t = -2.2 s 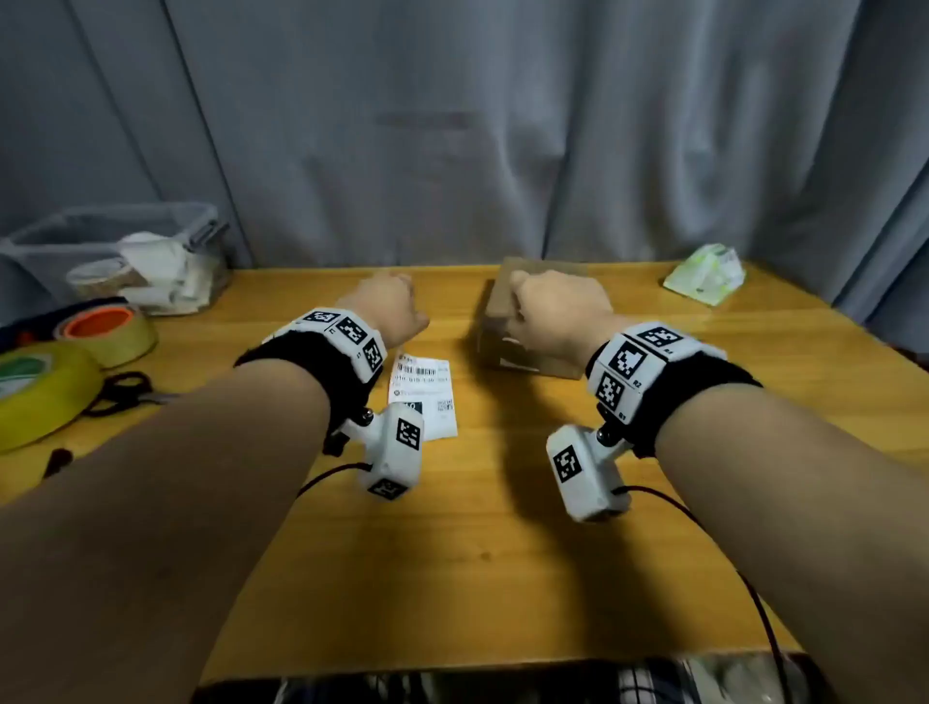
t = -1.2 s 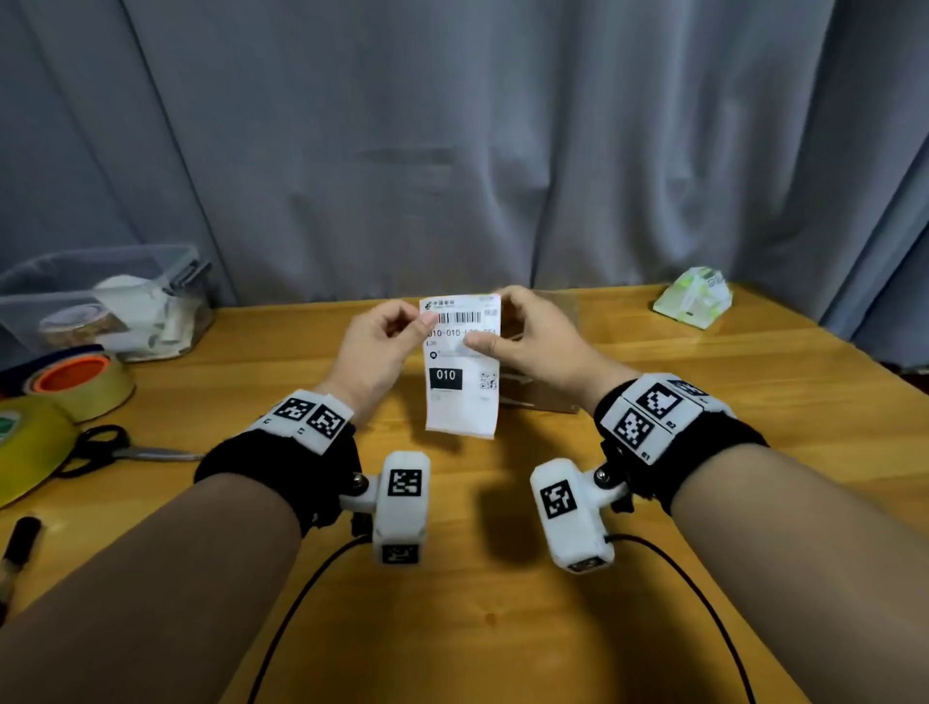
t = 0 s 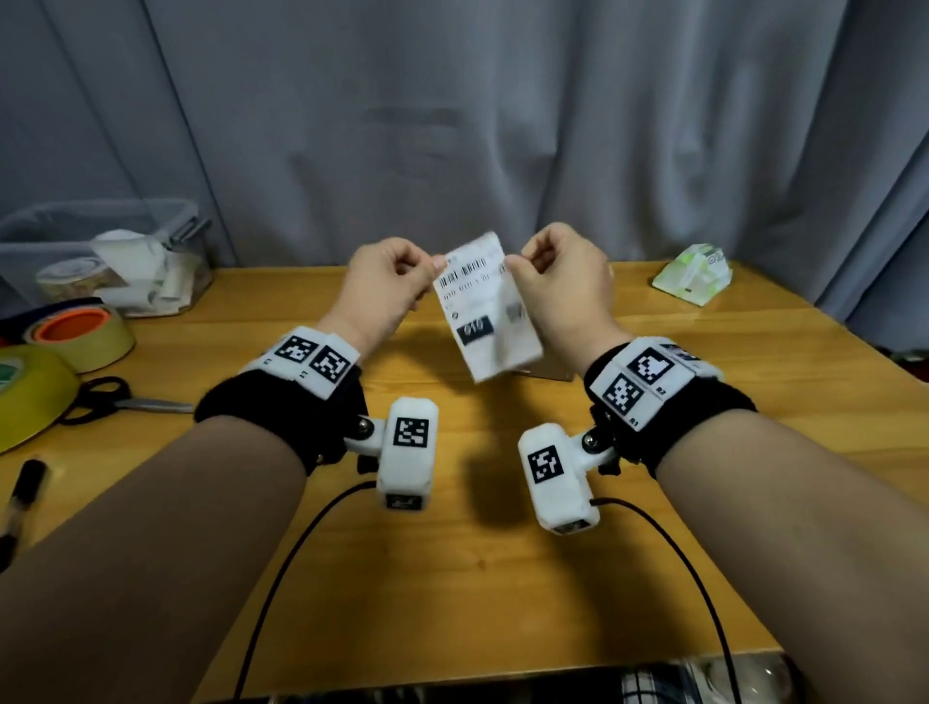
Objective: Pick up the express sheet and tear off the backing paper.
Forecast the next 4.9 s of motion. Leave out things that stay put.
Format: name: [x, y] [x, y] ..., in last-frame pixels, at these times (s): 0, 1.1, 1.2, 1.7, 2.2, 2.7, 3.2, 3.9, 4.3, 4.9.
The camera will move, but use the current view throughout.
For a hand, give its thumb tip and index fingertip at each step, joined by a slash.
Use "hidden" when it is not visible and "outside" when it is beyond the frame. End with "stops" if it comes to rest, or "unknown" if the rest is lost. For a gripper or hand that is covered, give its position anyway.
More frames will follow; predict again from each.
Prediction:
white printed express sheet: [486, 308] [488, 270] [491, 275] [488, 241] [477, 226] [485, 227] [467, 228] [473, 238] [483, 290] [498, 290]
left hand: [442, 255]/[434, 273] [495, 262]/[498, 269] [475, 240]/[483, 251] [484, 260]/[491, 272] [477, 260]/[478, 260] [470, 254]/[480, 258] [476, 266]/[473, 255] [490, 280]/[478, 263] [440, 257]/[436, 252] [465, 296]/[468, 303]
right hand: [506, 252]/[522, 257] [502, 257]/[490, 242] [497, 262]/[486, 237] [506, 276]/[476, 253] [475, 272]/[469, 259] [479, 265]/[474, 254] [479, 260]/[473, 266] [489, 261]/[479, 268] [503, 266]/[537, 225] [503, 277]/[507, 264]

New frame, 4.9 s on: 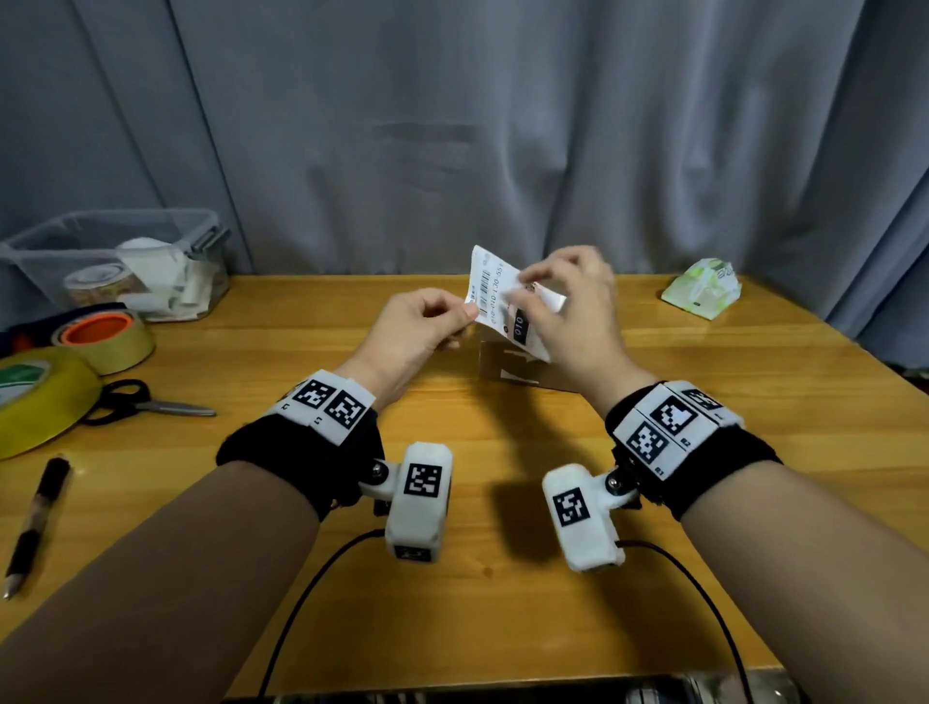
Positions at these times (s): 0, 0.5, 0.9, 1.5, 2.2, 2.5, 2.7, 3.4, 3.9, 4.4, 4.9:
white printed express sheet: [508, 303] [511, 323] [512, 336] [512, 340] [513, 341] [514, 341] [515, 340] [506, 340] [504, 332] [499, 317] [499, 329]
left hand: [475, 308]/[478, 315] [484, 299]/[481, 290] [495, 309]/[495, 297] [496, 308]/[496, 295] [493, 305]/[497, 290] [489, 300]/[494, 303] [491, 304]/[496, 302] [488, 297]/[488, 304] [497, 304]/[487, 309] [481, 308]/[481, 314] [489, 317]/[488, 320]
right hand: [513, 290]/[517, 277] [494, 299]/[486, 291] [501, 300]/[492, 300] [499, 300]/[496, 300] [497, 296]/[494, 299] [496, 300]/[490, 301] [496, 299]/[491, 302] [488, 302]/[483, 300] [486, 307]/[484, 311] [495, 308]/[491, 313] [487, 302]/[483, 307]

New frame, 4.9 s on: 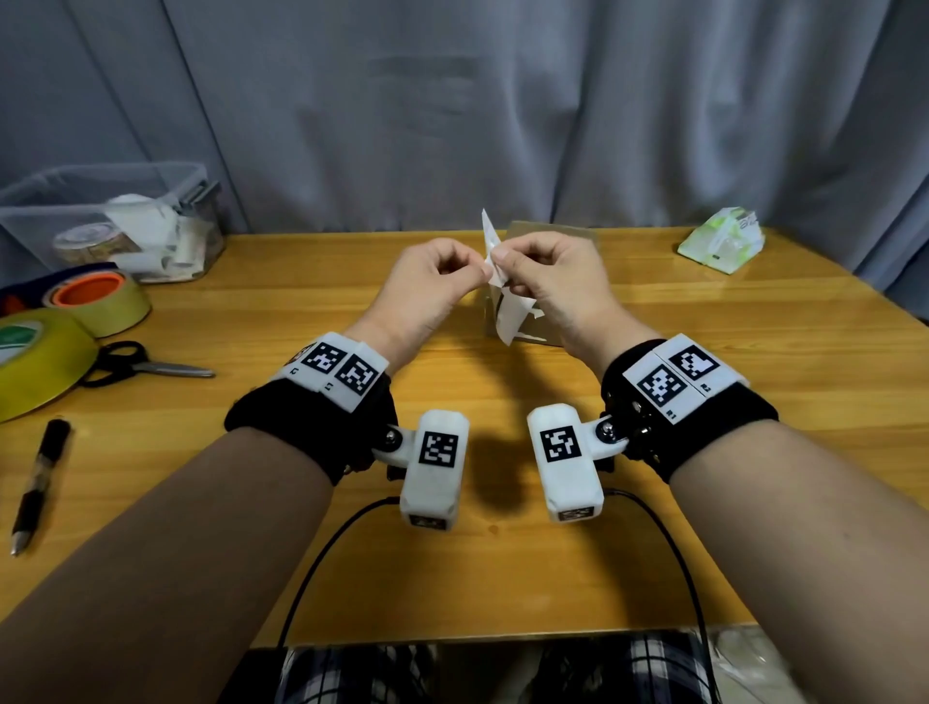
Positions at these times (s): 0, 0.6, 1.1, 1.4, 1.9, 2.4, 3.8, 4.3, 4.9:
white printed express sheet: [505, 280] [488, 278] [481, 273] [482, 282] [494, 267] [486, 273] [493, 249] [496, 258] [505, 266]
white backing paper: hidden hidden hidden hidden hidden hidden [447, 257] [448, 273] [450, 292]
left hand: [495, 266]/[493, 270] [484, 239]/[477, 267] [474, 253]/[467, 268] [492, 254]/[486, 268] [483, 256]/[473, 271] [480, 231]/[467, 253] [428, 234]/[425, 245] [427, 238]/[415, 242] [429, 266]/[416, 270]
right hand: [492, 250]/[488, 255] [483, 252]/[470, 258] [495, 262]/[485, 265] [488, 228]/[478, 265] [503, 235]/[498, 251] [495, 235]/[493, 252] [514, 222]/[490, 260] [510, 243]/[519, 271] [528, 243]/[531, 268]

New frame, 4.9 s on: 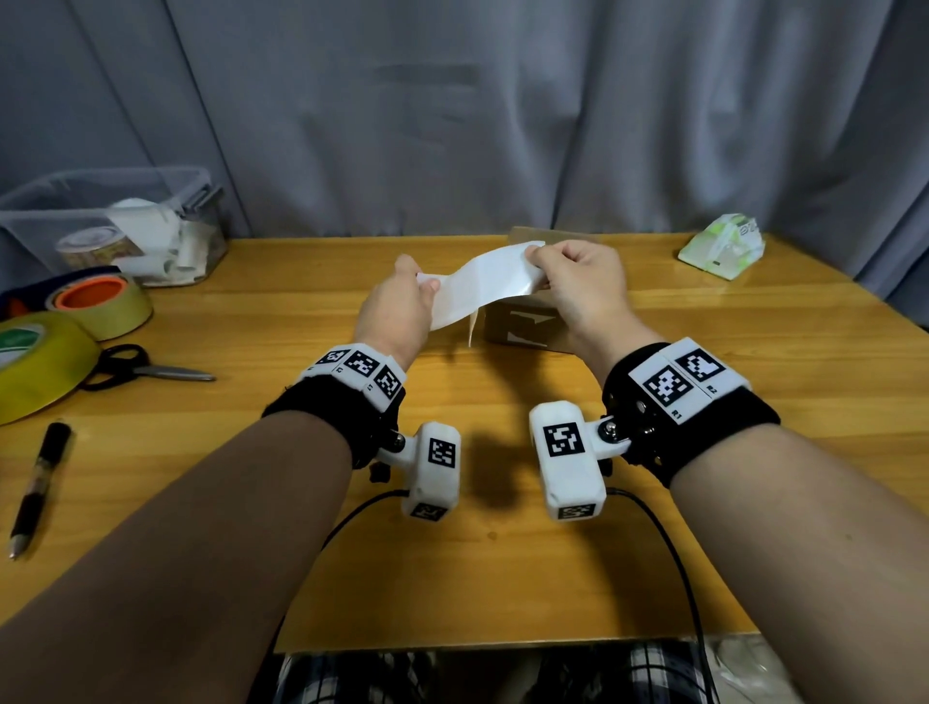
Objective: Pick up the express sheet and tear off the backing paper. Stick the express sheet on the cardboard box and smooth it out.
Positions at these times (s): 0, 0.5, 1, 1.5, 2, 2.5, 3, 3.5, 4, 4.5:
white printed express sheet: [505, 271] [508, 275] [511, 273] [516, 264] [577, 233] [530, 269] [524, 273] [506, 246] [502, 259] [490, 231]
white backing paper: [450, 298] [441, 306] [430, 314] [419, 307] [380, 311] [407, 376] hidden hidden hidden hidden
left hand: [429, 272]/[417, 276] [413, 288]/[398, 286] [396, 303]/[379, 300] [377, 297]/[361, 295] [364, 292]/[351, 297] [409, 340]/[384, 352] [532, 295]/[502, 263] [486, 249]/[484, 250] [477, 259]/[471, 251] [458, 230]/[461, 228]
right hand: [528, 249]/[531, 274] [537, 256]/[542, 272] [551, 243]/[554, 262] [565, 228]/[566, 251] [596, 212]/[599, 234] [544, 245]/[548, 266] [526, 244]/[531, 270] [503, 247]/[503, 269] [502, 302]/[516, 297] [528, 266]/[531, 248]

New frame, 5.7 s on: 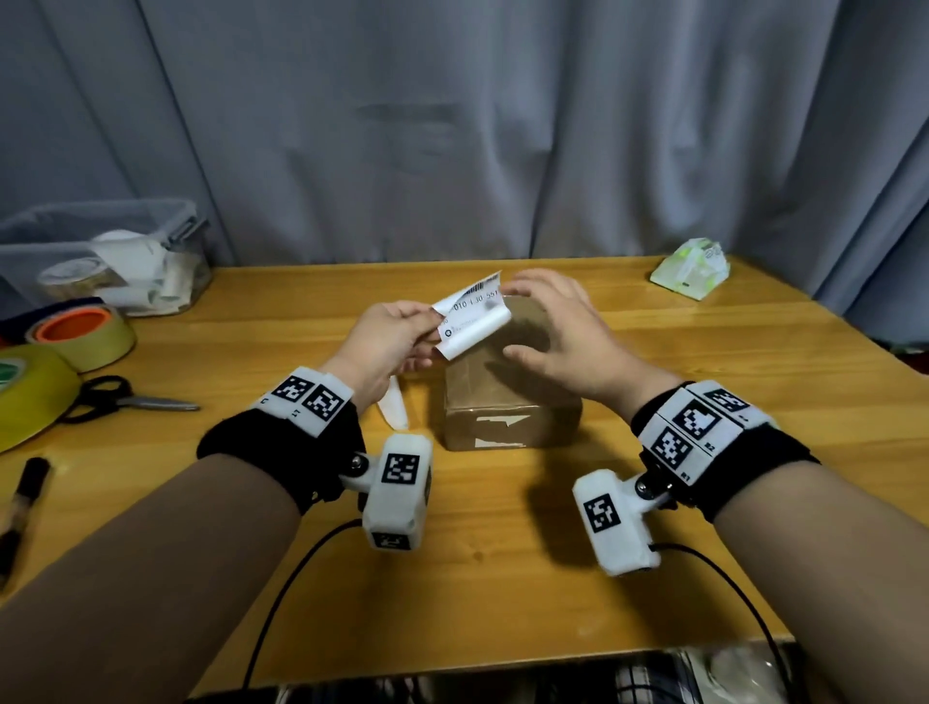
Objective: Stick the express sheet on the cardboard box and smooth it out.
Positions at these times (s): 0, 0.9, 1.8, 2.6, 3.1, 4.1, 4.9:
white printed express sheet: [472, 315] [508, 328] [501, 333] [496, 341] [500, 340] [498, 338] [501, 356]
left hand: [439, 313]/[444, 315] [501, 328]/[494, 327] [497, 345]/[448, 295] [476, 333]/[456, 308] [474, 336]/[455, 311] [468, 344]/[451, 317] [464, 340]/[445, 314]
right hand: [502, 349]/[502, 282] [523, 357]/[512, 353] [507, 375]/[517, 354] [490, 359]/[473, 335] [475, 383]/[479, 339] [467, 369]/[472, 334] [472, 410]/[468, 413]

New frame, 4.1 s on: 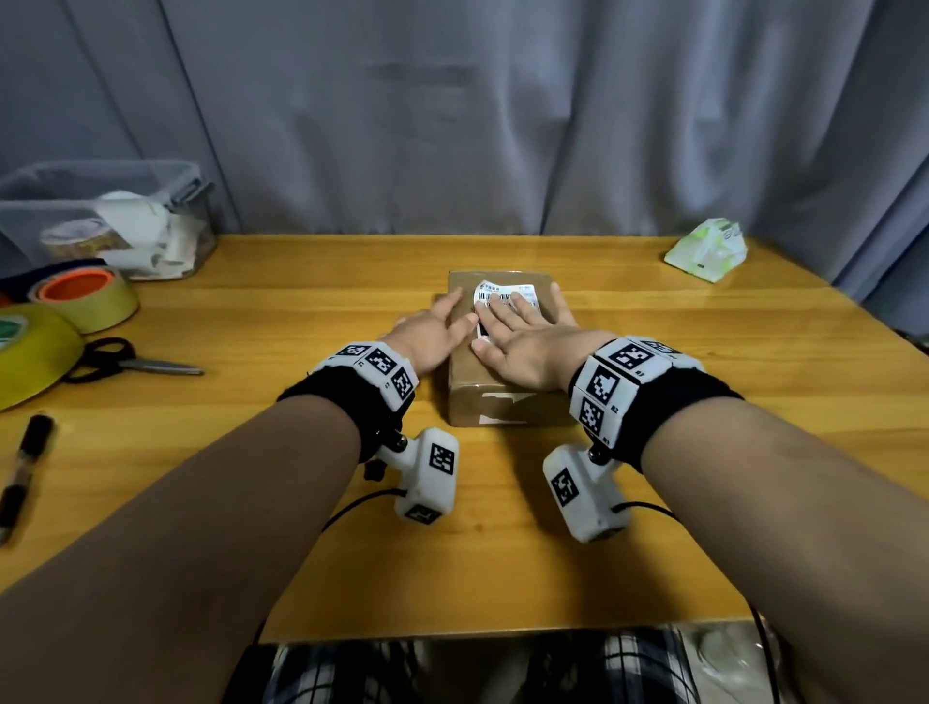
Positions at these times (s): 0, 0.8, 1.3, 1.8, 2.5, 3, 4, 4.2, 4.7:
white printed express sheet: [507, 311] [509, 327] [508, 335] [513, 336] [510, 339] [511, 344] [507, 341] stops
left hand: [476, 317]/[459, 289] [471, 313]/[452, 286] [493, 349]/[484, 321] [494, 349]/[487, 322] [491, 405]/[490, 388] [475, 382]/[476, 379] [462, 355]/[466, 340] [462, 329]/[450, 296] [464, 311]/[455, 284]
right hand: [474, 341]/[480, 306] [478, 381]/[474, 385] [495, 335]/[526, 273] [526, 372]/[555, 308] [533, 354]/[556, 334] [516, 374]/[522, 374] [496, 362]/[483, 362] [486, 344]/[485, 335] [476, 330]/[471, 307]

